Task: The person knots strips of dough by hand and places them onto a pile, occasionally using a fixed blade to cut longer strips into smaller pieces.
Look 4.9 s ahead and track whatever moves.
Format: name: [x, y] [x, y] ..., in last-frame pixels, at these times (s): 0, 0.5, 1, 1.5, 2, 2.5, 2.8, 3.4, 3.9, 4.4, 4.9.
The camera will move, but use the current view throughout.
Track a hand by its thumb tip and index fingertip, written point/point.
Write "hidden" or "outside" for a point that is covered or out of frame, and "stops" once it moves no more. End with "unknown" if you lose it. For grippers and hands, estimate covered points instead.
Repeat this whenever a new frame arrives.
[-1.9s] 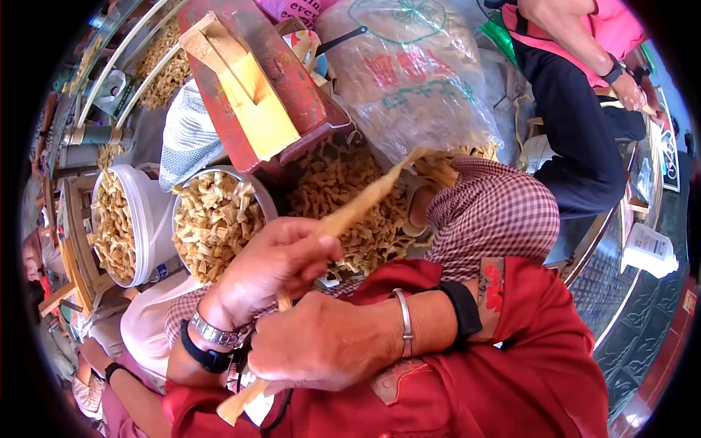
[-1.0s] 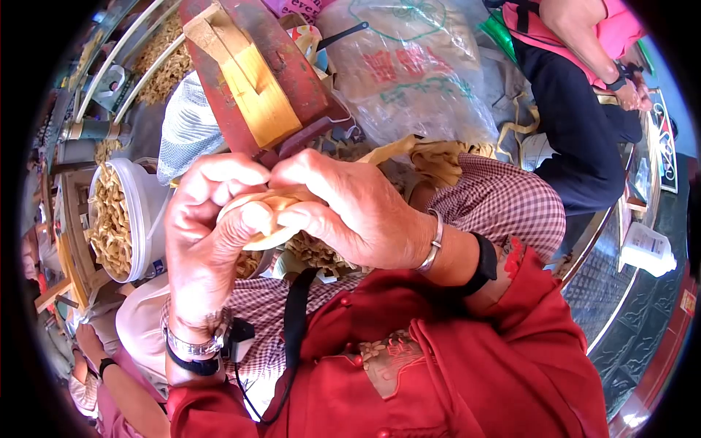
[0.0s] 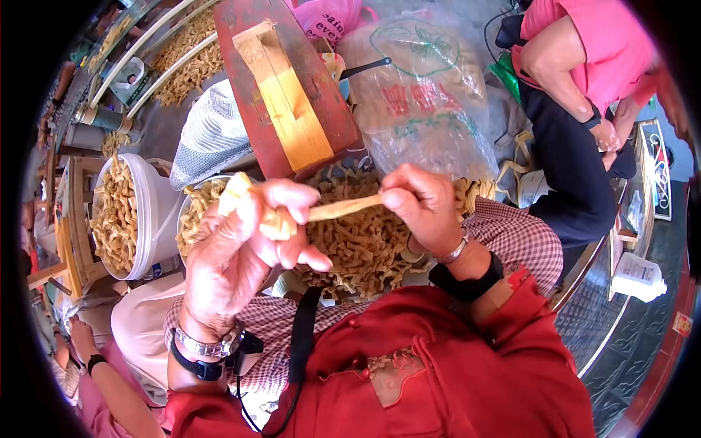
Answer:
long yellow dough strip: [340, 208] [315, 210] [278, 76] [301, 161] [366, 255] [269, 272] [255, 315] [302, 306] [332, 270] [318, 218] [284, 175]
left hand: [229, 189]/[303, 192] [287, 188]/[302, 188] [222, 77]/[231, 78] [270, 176]/[269, 197] [368, 245]/[374, 273] [277, 359]/[270, 316] [286, 308]/[245, 283] [351, 329]/[335, 246] [186, 242]/[288, 265] [258, 194]/[297, 201] [199, 157]/[211, 160]
right hand: [378, 194]/[387, 194] [334, 221]/[335, 222] [334, 69]/[348, 85] [319, 163]/[323, 165] [295, 402]/[299, 392] [286, 312]/[303, 300] [272, 296]/[307, 283] [307, 272]/[319, 245] [370, 236]/[371, 224] [363, 222]/[359, 215] [331, 184]/[348, 192]

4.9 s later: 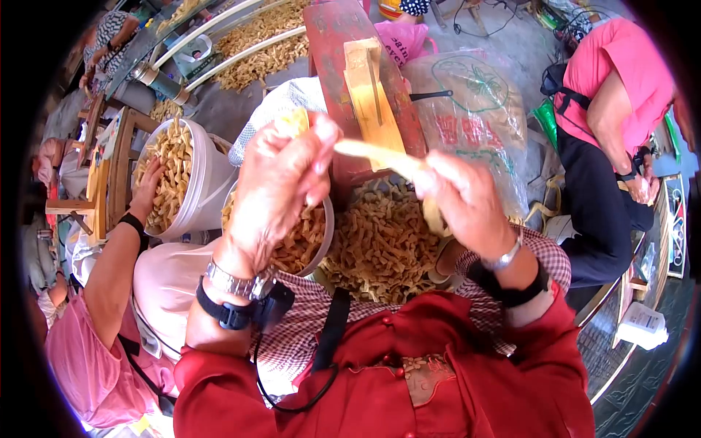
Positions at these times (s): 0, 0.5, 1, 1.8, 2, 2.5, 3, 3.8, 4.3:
long yellow dough strip: [389, 160] [404, 115] [409, 271] [383, 262] [383, 294] [392, 278] [405, 285] [423, 270] [402, 240]
left hand: [327, 126]/[334, 132] [356, 97]/[354, 112] [408, 234]/[394, 265] [378, 279]/[376, 270] [398, 283]/[386, 274] [392, 282]/[421, 246] [404, 303]/[425, 236] [367, 234]/[407, 265] [391, 222]/[385, 227]
right hand: [422, 174]/[426, 187] [421, 118]/[428, 122] [351, 338]/[365, 331] [393, 250]/[392, 258] [391, 262]/[385, 271] [412, 281]/[399, 265] [431, 289]/[409, 263] [444, 259]/[452, 257] [427, 241]/[421, 234]

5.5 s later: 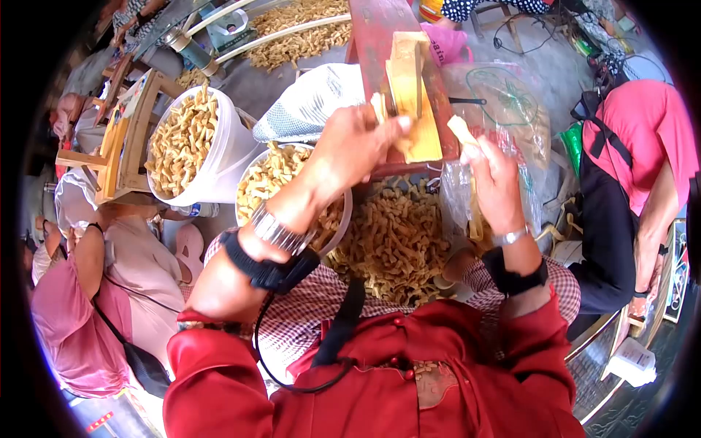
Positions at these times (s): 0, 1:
long yellow dough strip: [469, 148] [413, 367]
left hand: [410, 122]/[394, 143] [402, 339]/[401, 347]
right hand: [469, 147]/[468, 151] [437, 342]/[445, 326]

